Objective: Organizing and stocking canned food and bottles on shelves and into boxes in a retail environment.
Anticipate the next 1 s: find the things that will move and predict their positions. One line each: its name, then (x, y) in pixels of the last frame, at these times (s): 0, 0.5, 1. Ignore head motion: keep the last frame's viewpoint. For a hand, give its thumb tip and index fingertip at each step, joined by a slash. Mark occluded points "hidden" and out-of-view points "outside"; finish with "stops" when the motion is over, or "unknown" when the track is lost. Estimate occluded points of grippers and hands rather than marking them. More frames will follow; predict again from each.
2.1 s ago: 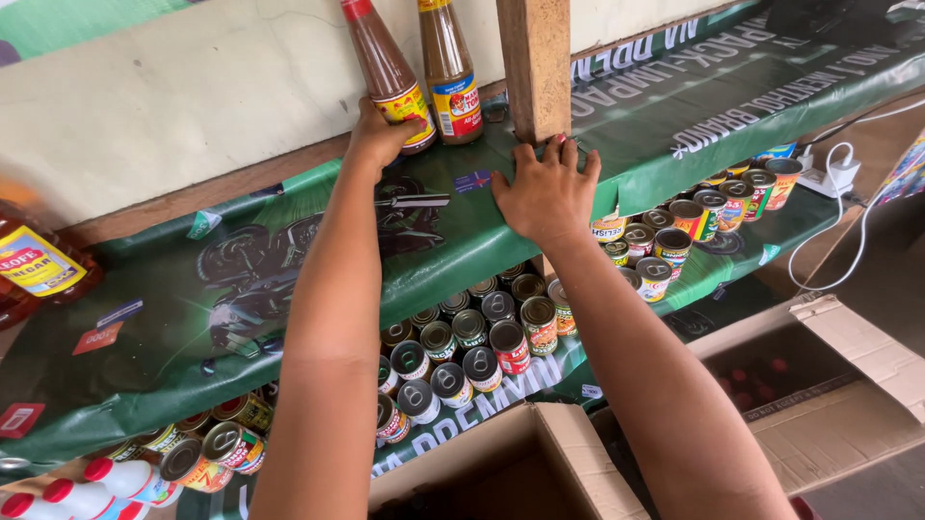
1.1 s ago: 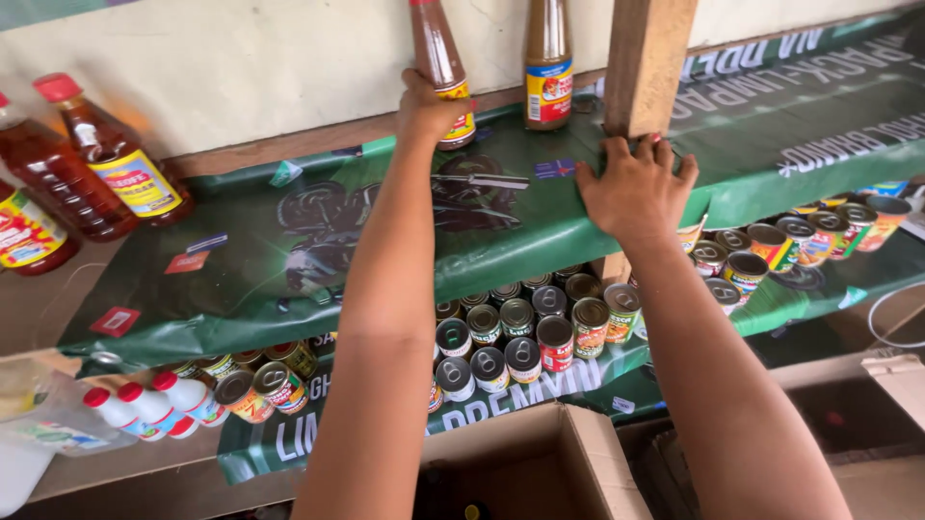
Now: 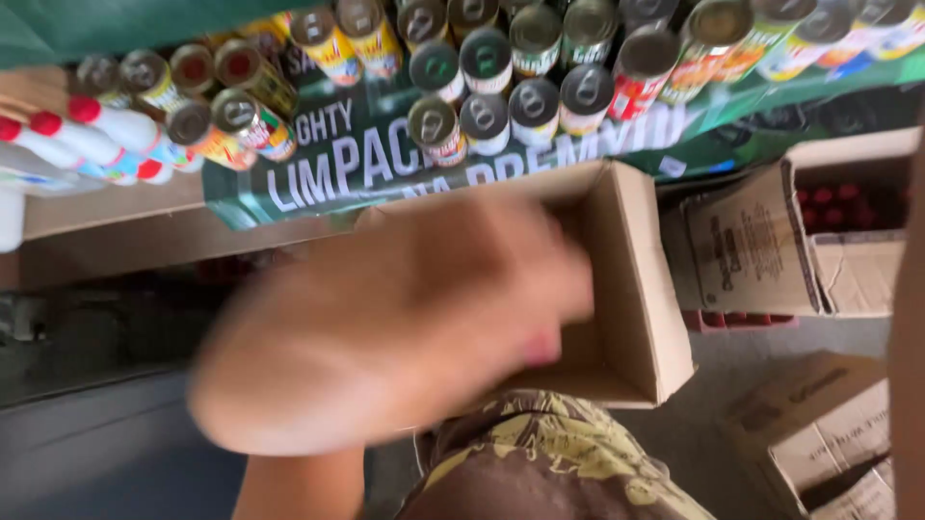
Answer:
left hand: (527, 271)/(538, 237) (466, 330)/(473, 311) (482, 320)/(480, 296)

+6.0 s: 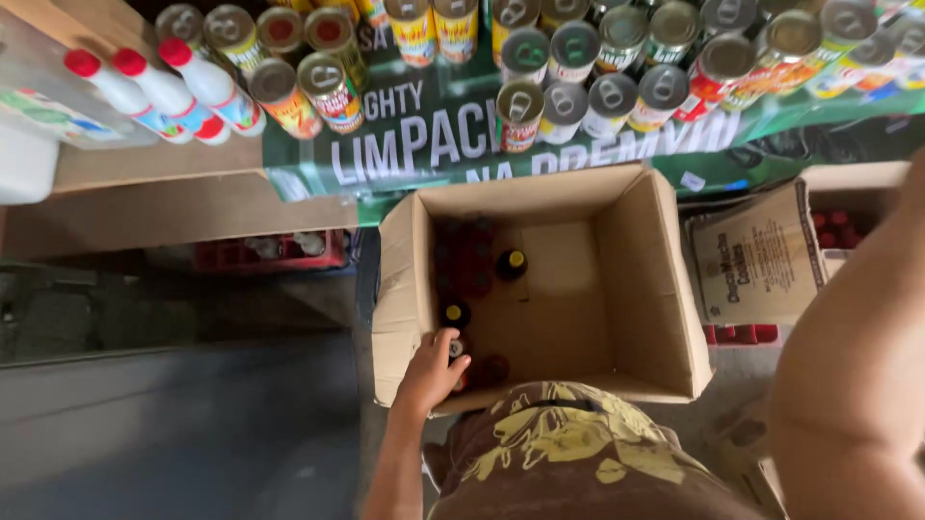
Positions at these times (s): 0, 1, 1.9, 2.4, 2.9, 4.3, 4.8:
large ketchup bottle with red neck seal: (457, 358) (480, 346) outside outside outside hidden hidden
left hand: (468, 362)/(456, 337) (487, 343)/(490, 333) outside outside outside (687, 188)/(720, 138) (471, 297)/(475, 276)
right hand: (723, 142)/(766, 98) (566, 361)/(568, 338) outside outside outside unknown

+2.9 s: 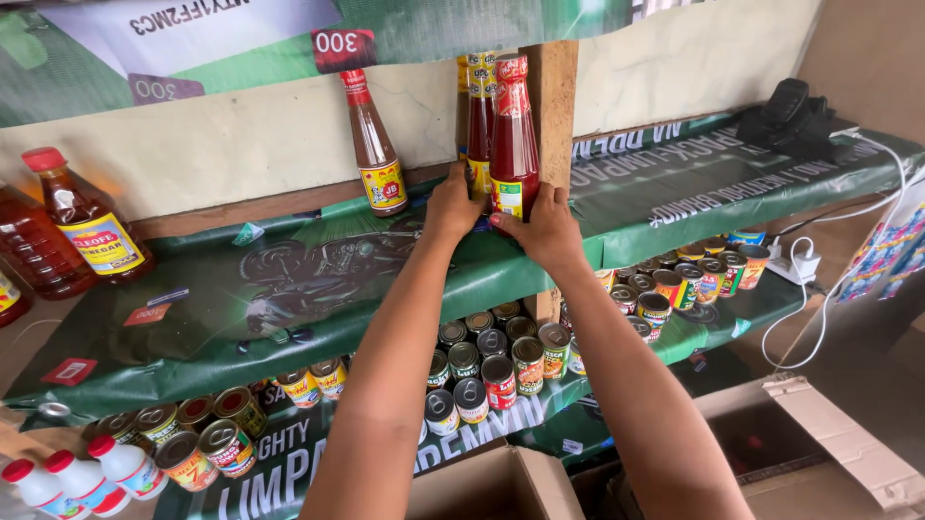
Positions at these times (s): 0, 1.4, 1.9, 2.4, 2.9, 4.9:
ketchup bottle with yellow neck seal: (481, 130) hidden hidden hidden (458, 148) (458, 148)
large ketchup bottle with red neck seal: (513, 149) hidden hidden hidden (517, 168) hidden
left hand: (485, 193)/(464, 164) (442, 458)/(449, 420) outside outside (335, 378)/(318, 327) outside

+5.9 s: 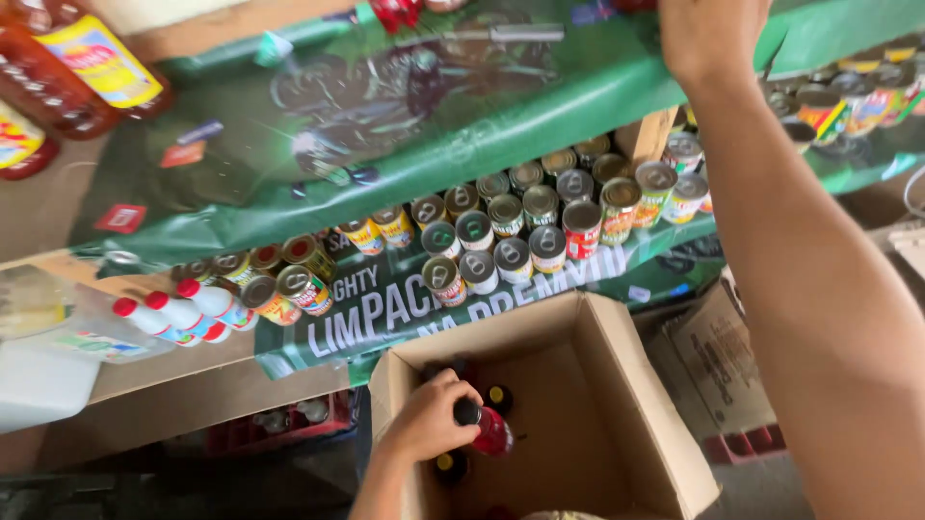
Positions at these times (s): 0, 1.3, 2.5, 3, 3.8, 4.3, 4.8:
red Sting drink bottle with black cap: (486, 428) outside hidden hidden outside stops
red Sting drink bottle with black cap: hidden hidden hidden hidden hidden (480, 371) (500, 495)
left hand: (474, 423)/(473, 402) (433, 415)/(422, 373) (456, 425)/(447, 403) (447, 416)/(451, 389) (456, 390)/(475, 378) (458, 373)/(477, 358) (476, 440)/(526, 381)

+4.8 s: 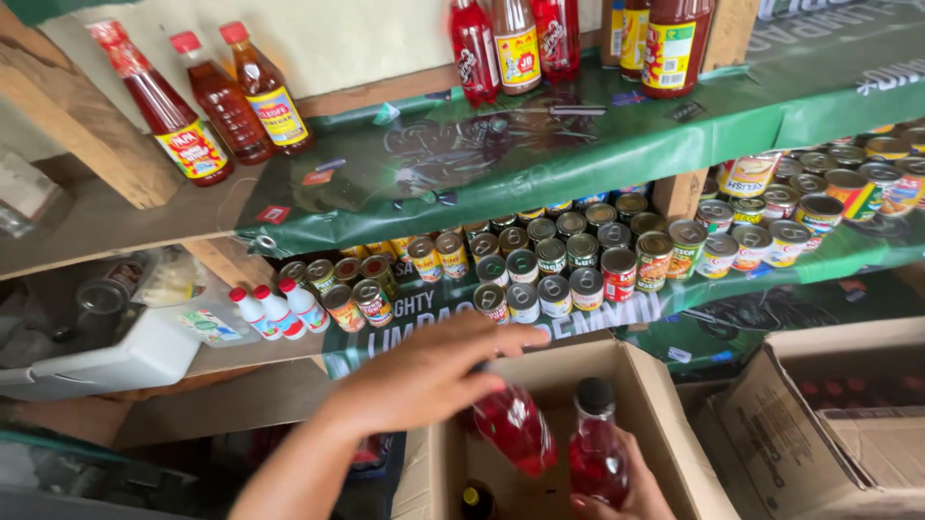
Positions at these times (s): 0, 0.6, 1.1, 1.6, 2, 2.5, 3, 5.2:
red Sting drink bottle with black cap: (512, 423) (484, 62) (485, 59) (484, 56) (493, 56) (504, 49) hidden hidden
red Sting drink bottle with black cap: (597, 451) (660, 389) (719, 330) (615, 62) (559, 34) (553, 29) hidden hidden
left hand: (497, 382)/(541, 333) outside outside (506, 85)/(468, 40) (512, 93)/(473, 58) (513, 93)/(472, 46) (478, 311)/(473, 278) unknown

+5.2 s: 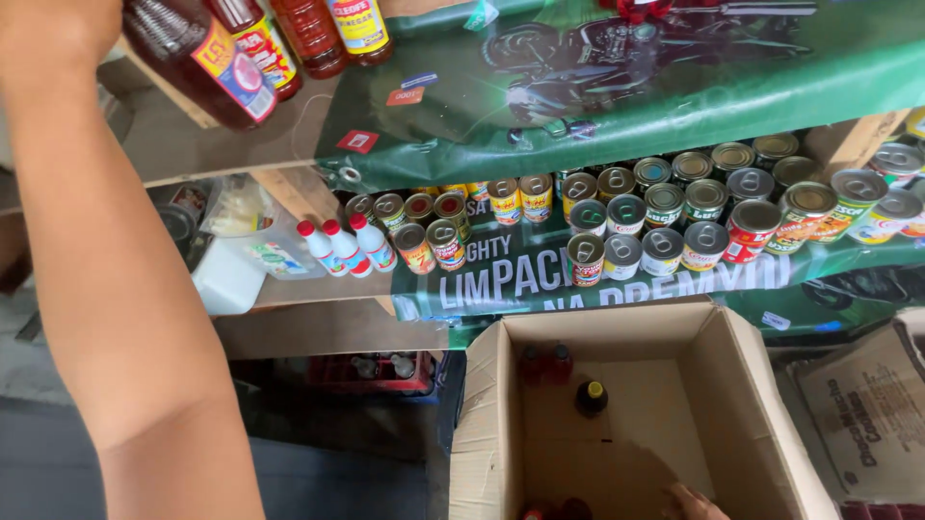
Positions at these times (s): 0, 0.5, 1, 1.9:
dark sauce bottle with yellow cap: (591, 397) (591, 397) (600, 411) (581, 448)
right hand: (662, 506)/(663, 482) (671, 488)/(677, 467) (622, 446)/(619, 416) (585, 432)/(596, 408)

